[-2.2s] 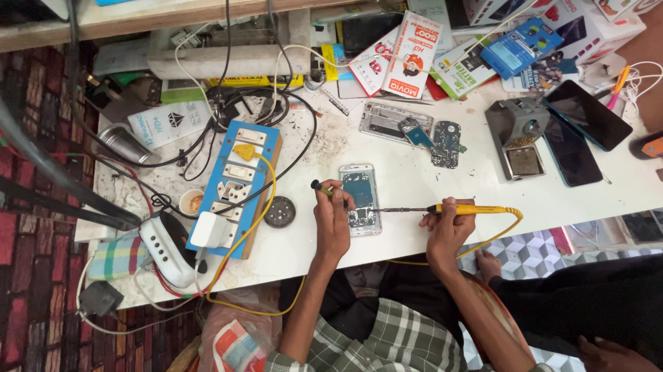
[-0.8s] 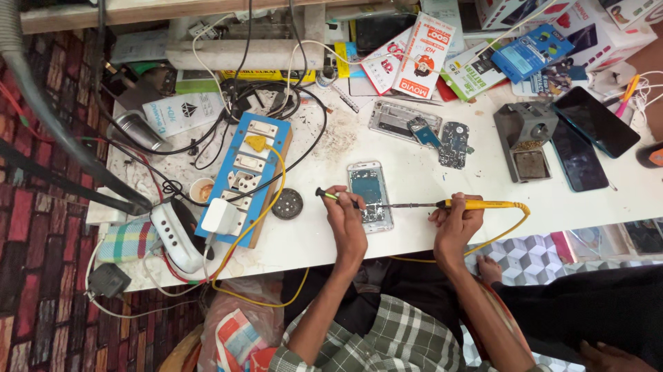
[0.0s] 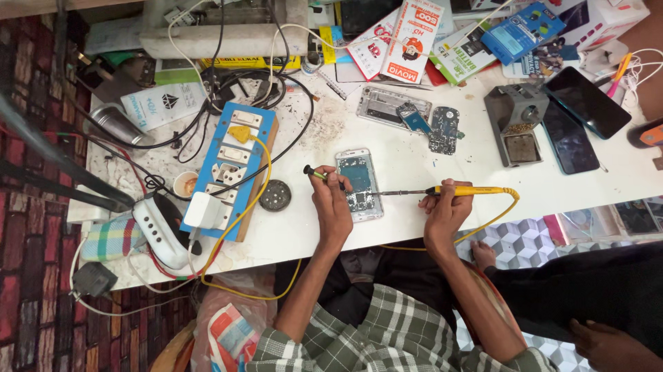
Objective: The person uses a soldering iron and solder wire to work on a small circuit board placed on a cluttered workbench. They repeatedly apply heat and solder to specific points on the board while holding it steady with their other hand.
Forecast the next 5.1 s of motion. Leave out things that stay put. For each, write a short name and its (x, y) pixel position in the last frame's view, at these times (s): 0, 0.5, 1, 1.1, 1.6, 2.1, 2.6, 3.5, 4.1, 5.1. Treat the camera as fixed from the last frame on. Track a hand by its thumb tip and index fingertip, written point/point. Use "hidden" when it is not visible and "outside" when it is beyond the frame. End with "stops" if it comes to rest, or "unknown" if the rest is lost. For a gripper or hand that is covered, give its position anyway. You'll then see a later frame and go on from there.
yellow soldering iron: (443, 190) (441, 189) (444, 186) (441, 188) (437, 189) (436, 191) (435, 194) (436, 191) (435, 193) (426, 222)
left hand: (332, 173)/(336, 172) (340, 175)/(341, 168) (335, 187)/(312, 163) (337, 186)/(317, 164) (337, 186)/(322, 168) (336, 186)/(322, 171) (337, 186)/(322, 170) (335, 187)/(320, 170) stops
right hand: (450, 180)/(446, 186) (449, 178)/(445, 187) (454, 175)/(450, 182) (450, 177)/(446, 185) (446, 177)/(443, 185) (444, 181)/(442, 189) (440, 179)/(441, 191) (447, 181)/(441, 188) (445, 181)/(441, 188) (416, 213)/(419, 209)

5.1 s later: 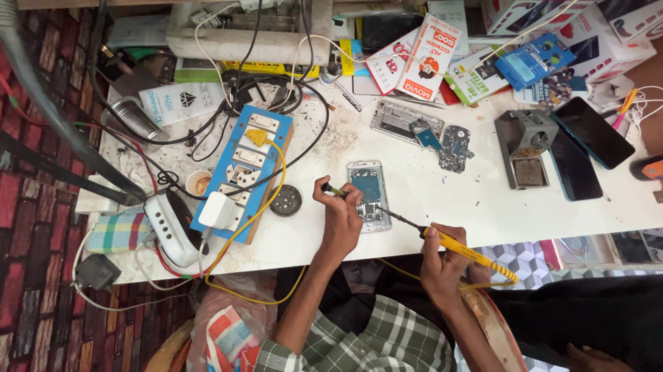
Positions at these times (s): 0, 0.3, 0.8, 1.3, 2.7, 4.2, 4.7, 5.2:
yellow soldering iron: (440, 239) (441, 227) (436, 243) (392, 269) (404, 277) (426, 266) (423, 257) (412, 278)
right hand: (431, 229)/(434, 226) (429, 221)/(428, 222) (424, 236)/(425, 231) (378, 255)/(385, 250) (394, 262)/(401, 262) (418, 255)/(423, 250) (413, 240)/(420, 257) (407, 263)/(410, 268)

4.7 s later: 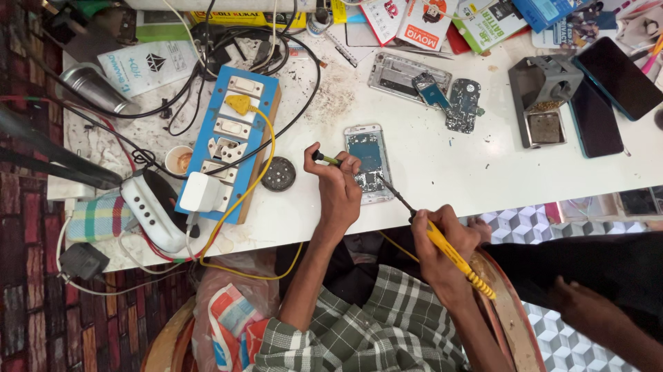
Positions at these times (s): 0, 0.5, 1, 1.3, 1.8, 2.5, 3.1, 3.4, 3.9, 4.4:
yellow soldering iron: (431, 230) (418, 250) (420, 252) (421, 251) (448, 218) (478, 161) (474, 163) (474, 166) (468, 165) (462, 165)
small green and black screwdriver: (335, 162) (336, 162) (336, 158) (336, 158) (337, 156) (333, 148) (338, 137) (342, 140) (341, 140) (342, 149)
left hand: (346, 160)/(328, 143) (347, 158)/(328, 144) (347, 154)/(329, 140) (345, 157)/(327, 138) (347, 156)/(329, 138) (342, 140)/(320, 124) (348, 131)/(325, 114) (351, 135)/(331, 117) (353, 137)/(333, 117) (354, 146)/(336, 128)
right hand: (419, 212)/(428, 230) (412, 235)/(416, 240) (415, 236)/(416, 242) (415, 236)/(417, 236) (443, 216)/(448, 206) (480, 156)/(468, 153) (483, 157)/(467, 157) (486, 157)/(468, 161) (478, 155)/(467, 158) (471, 152)/(460, 161)

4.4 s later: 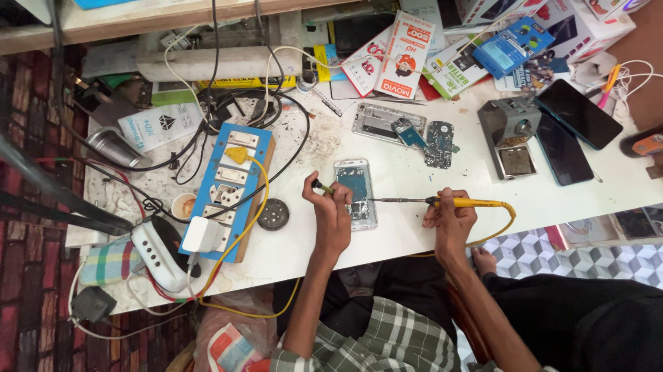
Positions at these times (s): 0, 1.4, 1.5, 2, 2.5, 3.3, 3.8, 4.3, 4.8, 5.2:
yellow soldering iron: (441, 202) (451, 193) (452, 192) (448, 200) (449, 198) (445, 198) (447, 198) (443, 199) stops
left hand: (340, 188)/(324, 173) (345, 194)/(317, 175) (345, 195)/(318, 176) (347, 198)/(329, 182) (350, 198)/(331, 183) (346, 197)/(328, 183) stops
right hand: (447, 190)/(439, 198) (449, 189)/(450, 186) (453, 189)/(450, 189) (441, 190)/(446, 197) (439, 189)/(443, 194) (441, 187)/(443, 194) (446, 188)/(448, 194) (438, 188)/(442, 196) stops

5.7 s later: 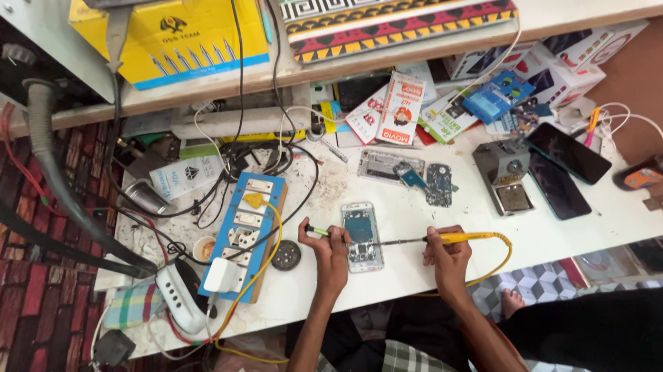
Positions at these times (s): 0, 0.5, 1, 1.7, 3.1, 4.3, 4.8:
left hand: (336, 230)/(317, 217) (338, 233)/(319, 221) (340, 234)/(321, 221) (347, 239)/(332, 228) (343, 239)/(327, 225) stops
right hand: (431, 231)/(433, 237) (446, 229)/(445, 236) (440, 231)/(437, 239) stops

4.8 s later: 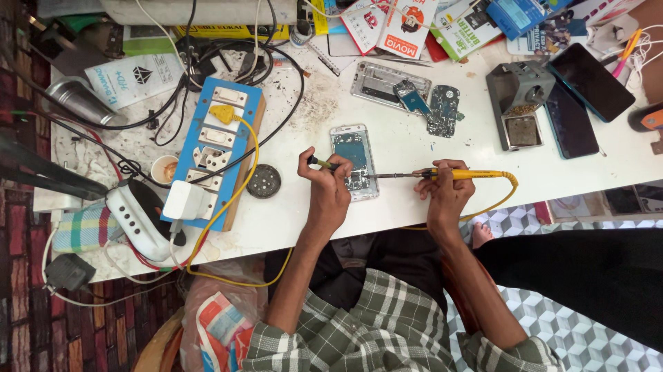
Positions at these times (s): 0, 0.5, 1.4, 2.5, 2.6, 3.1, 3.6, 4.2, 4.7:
left hand: (340, 166)/(322, 150) (340, 166)/(323, 151) (340, 167)/(323, 149) (339, 165)/(322, 149) (339, 165)/(322, 150) (335, 158)/(312, 140) (339, 156)/(316, 139) (338, 165)/(324, 150) (332, 158)/(312, 143)

